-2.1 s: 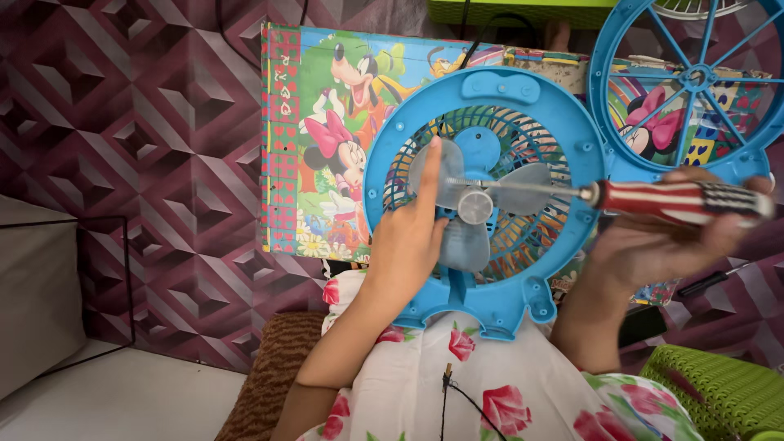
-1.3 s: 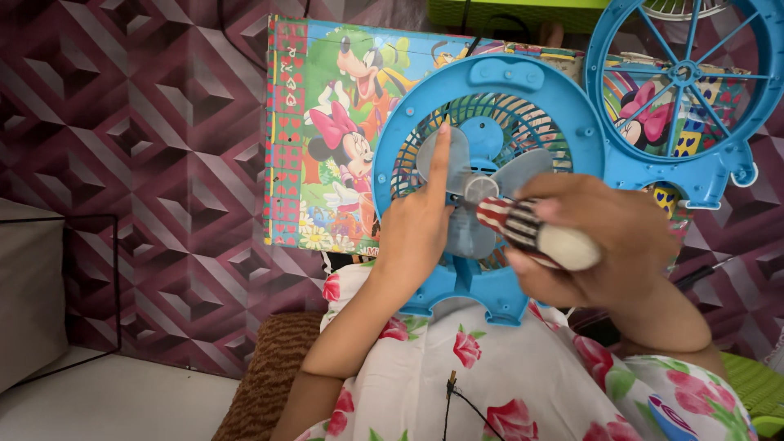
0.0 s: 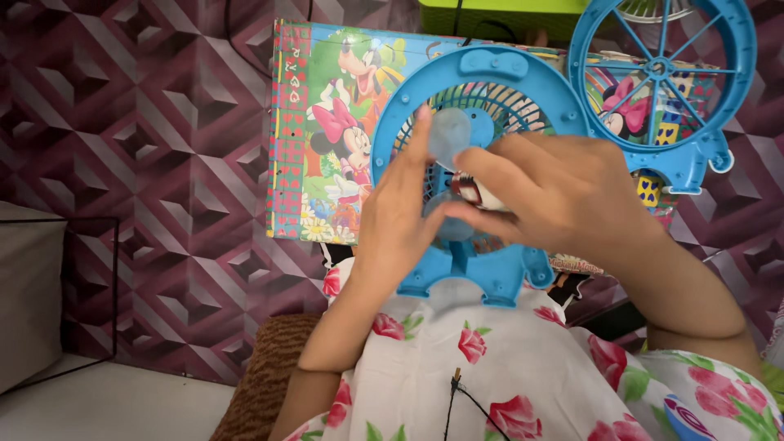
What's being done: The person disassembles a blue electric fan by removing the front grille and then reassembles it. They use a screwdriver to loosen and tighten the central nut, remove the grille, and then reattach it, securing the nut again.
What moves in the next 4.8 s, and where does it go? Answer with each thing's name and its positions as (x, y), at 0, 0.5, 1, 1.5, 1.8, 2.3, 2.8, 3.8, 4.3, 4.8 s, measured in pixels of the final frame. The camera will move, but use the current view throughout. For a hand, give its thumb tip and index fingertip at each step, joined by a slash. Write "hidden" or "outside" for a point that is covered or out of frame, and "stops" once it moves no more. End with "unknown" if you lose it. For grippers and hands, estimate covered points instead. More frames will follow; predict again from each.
screwdriver with stars-and-stripes handle: (475, 192) (467, 198) (461, 197) (457, 169) (465, 175) (468, 192) (472, 171) (478, 164) (471, 179) (472, 173)
left hand: (449, 210)/(419, 119) (469, 196)/(451, 96) (449, 174)/(416, 82) (472, 175)/(422, 84) (483, 206)/(422, 93) (462, 179)/(420, 92) (474, 182)/(414, 76) (473, 184)/(436, 81) (463, 170)/(430, 81) (472, 180)/(432, 73)
right hand: (454, 208)/(466, 158) (493, 219)/(454, 186) (480, 226)/(438, 184) (456, 194)/(462, 149) (467, 205)/(436, 151) (480, 224)/(426, 189) (445, 208)/(498, 148) (451, 149)/(512, 150) (476, 201)/(455, 163) (462, 206)/(484, 161)

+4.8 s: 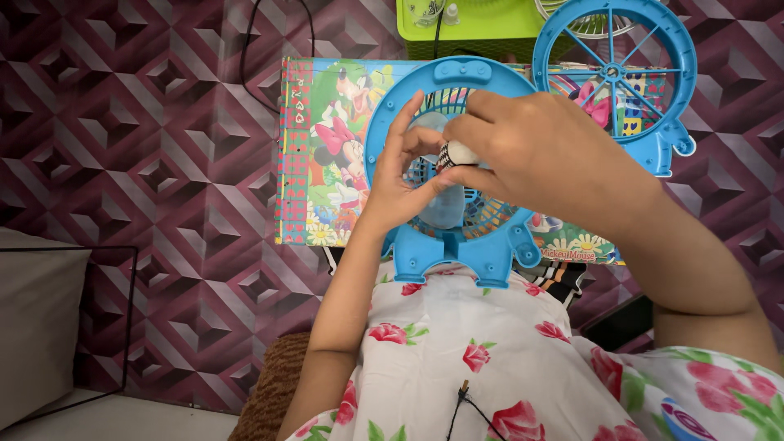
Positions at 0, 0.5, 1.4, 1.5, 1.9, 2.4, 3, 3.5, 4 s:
screwdriver with stars-and-stripes handle: (452, 154) (549, 144) (619, 116) (615, 121) (604, 123) (602, 124) (614, 129) (665, 151) (621, 210)
left hand: (458, 177)/(418, 94) (443, 181)/(420, 90) outside outside outside outside outside (469, 120)/(441, 18) (472, 195)/(456, 128)
right hand: (446, 183)/(460, 144) (553, 170)/(615, 99) (681, 140)/(688, 121) (674, 137)/(685, 119) (669, 137)/(677, 116) (668, 136)/(676, 116) (679, 144)/(686, 124) (753, 182)/(757, 150) (733, 245)/(741, 203)

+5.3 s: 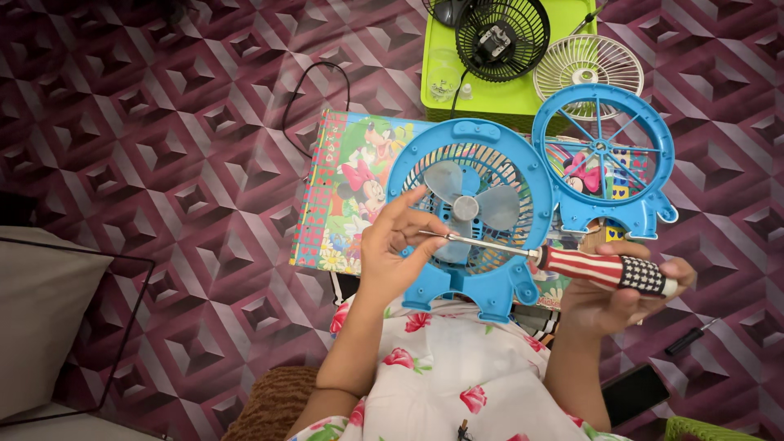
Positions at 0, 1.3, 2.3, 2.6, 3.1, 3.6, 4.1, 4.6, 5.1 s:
screwdriver with stars-and-stripes handle: (566, 262) (556, 224) (518, 204) (513, 206) (517, 204) (517, 200) (511, 193) (517, 196) (515, 186)
left hand: (442, 239)/(421, 188) (438, 248)/(427, 201) (438, 251)/(413, 198) (439, 251)/(414, 198) (442, 252)/(420, 197) (440, 248)/(424, 194) (480, 241)/(466, 169) (499, 211)/(507, 134) (501, 211)/(508, 126)
right hand: (632, 292)/(660, 268) (557, 240)/(622, 209) (506, 224)/(541, 181) (499, 228)/(529, 185) (501, 224)/(526, 183) (516, 219)/(524, 180) (480, 196)/(529, 185) (528, 218)/(509, 184) (504, 208)/(508, 158)

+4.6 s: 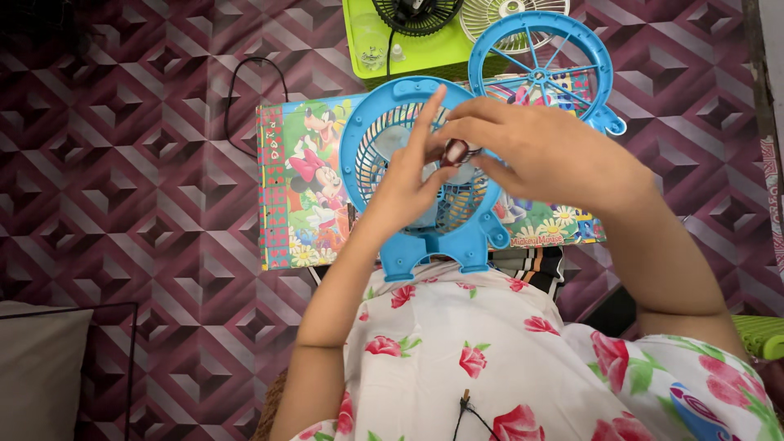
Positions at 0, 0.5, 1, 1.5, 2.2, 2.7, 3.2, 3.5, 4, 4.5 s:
screwdriver with stars-and-stripes handle: (456, 151) (455, 141) (459, 146) (447, 149) (449, 155) (450, 160) (442, 167) (444, 164) (447, 160) (451, 155)
left hand: (453, 170)/(437, 87) (455, 169)/(438, 78) (458, 177)/(439, 85) (455, 179)/(435, 85) (449, 180)/(433, 86) (443, 186)/(443, 95) (443, 187)/(454, 100) (453, 193)/(459, 99) (455, 187)/(455, 99) (445, 176)/(428, 92)
right hand: (472, 171)/(445, 140) (450, 166)/(441, 113) (443, 165)/(452, 117) (437, 168)/(428, 124) (430, 171)/(430, 129) (454, 180)/(424, 146) (434, 175)/(439, 141) (477, 188)/(439, 163) (447, 184)/(429, 151) (451, 177)/(452, 144)

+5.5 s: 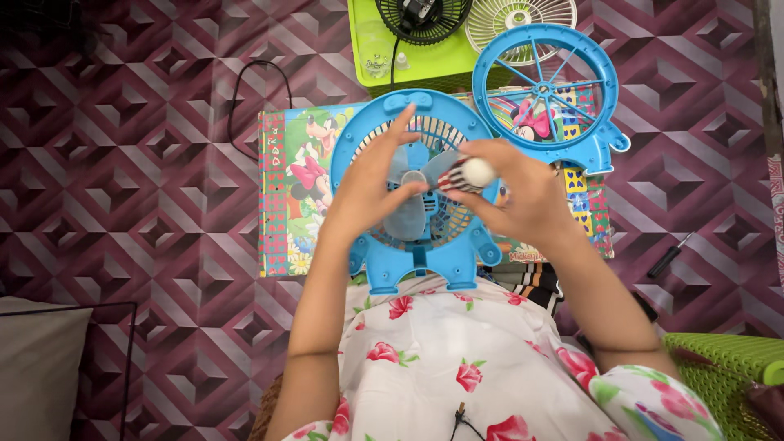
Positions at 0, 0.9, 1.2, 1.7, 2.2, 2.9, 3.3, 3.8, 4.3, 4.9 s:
screwdriver with stars-and-stripes handle: (463, 176) (604, 128) (564, 122) (549, 122) (529, 127) (526, 126) (526, 127) (531, 126) (554, 130) (523, 201)
blue fan body with clear blades: (414, 184) (416, 172) (415, 154) stops
left hand: (426, 194)/(408, 107) (353, 156)/(361, 85) (380, 116)/(403, 46) (369, 41)/outside (372, 43)/outside (377, 47)/(399, 4) (373, 51)/(395, 11) (374, 22)/outside (368, 134)/(346, 80) (392, 183)/(376, 140)
right hand: (451, 196)/(469, 147) (644, 149)/(678, 148) (600, 141)/(628, 135) (583, 136)/(612, 132) (564, 140)/(594, 134) (560, 136)/(592, 128) (563, 136)/(593, 127) (568, 137)/(598, 129) (595, 148)/(622, 140) (578, 223)/(611, 196)

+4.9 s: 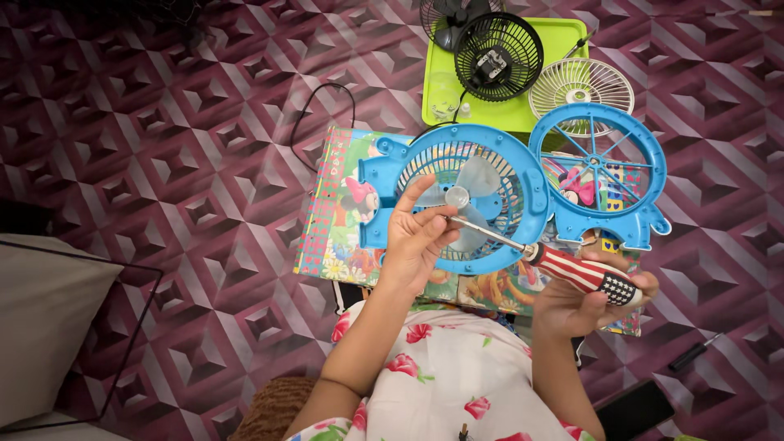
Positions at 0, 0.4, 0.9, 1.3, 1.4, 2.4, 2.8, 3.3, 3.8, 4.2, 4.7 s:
screwdriver with stars-and-stripes handle: (554, 262) (550, 262) (548, 255) (524, 239) (528, 239) (563, 216) (585, 227) (510, 221) (457, 204) (447, 200) (439, 203)
blue fan body with clear blades: (458, 197) (458, 197) (458, 197) (458, 197) (458, 197) (458, 197) (458, 197) (472, 204) (464, 198) (461, 196) (455, 192)
left hand: (439, 219)/(431, 178) (440, 221)/(428, 180) (444, 224)/(429, 189) (444, 241)/(406, 174) (445, 243)/(400, 166) (421, 242)/(419, 206) (415, 236)/(445, 188) (423, 236)/(423, 182) (431, 241)/(423, 178) stops
right hand: (603, 293)/(637, 276) (597, 290)/(634, 276) (600, 276)/(627, 262) (573, 243)/(569, 230) (579, 247)/(577, 231) (606, 230)/(674, 216) (638, 237)/(697, 230) (522, 234)/(579, 214) (449, 221)/(472, 187) (441, 217)/(458, 179) (432, 219)/(443, 181)

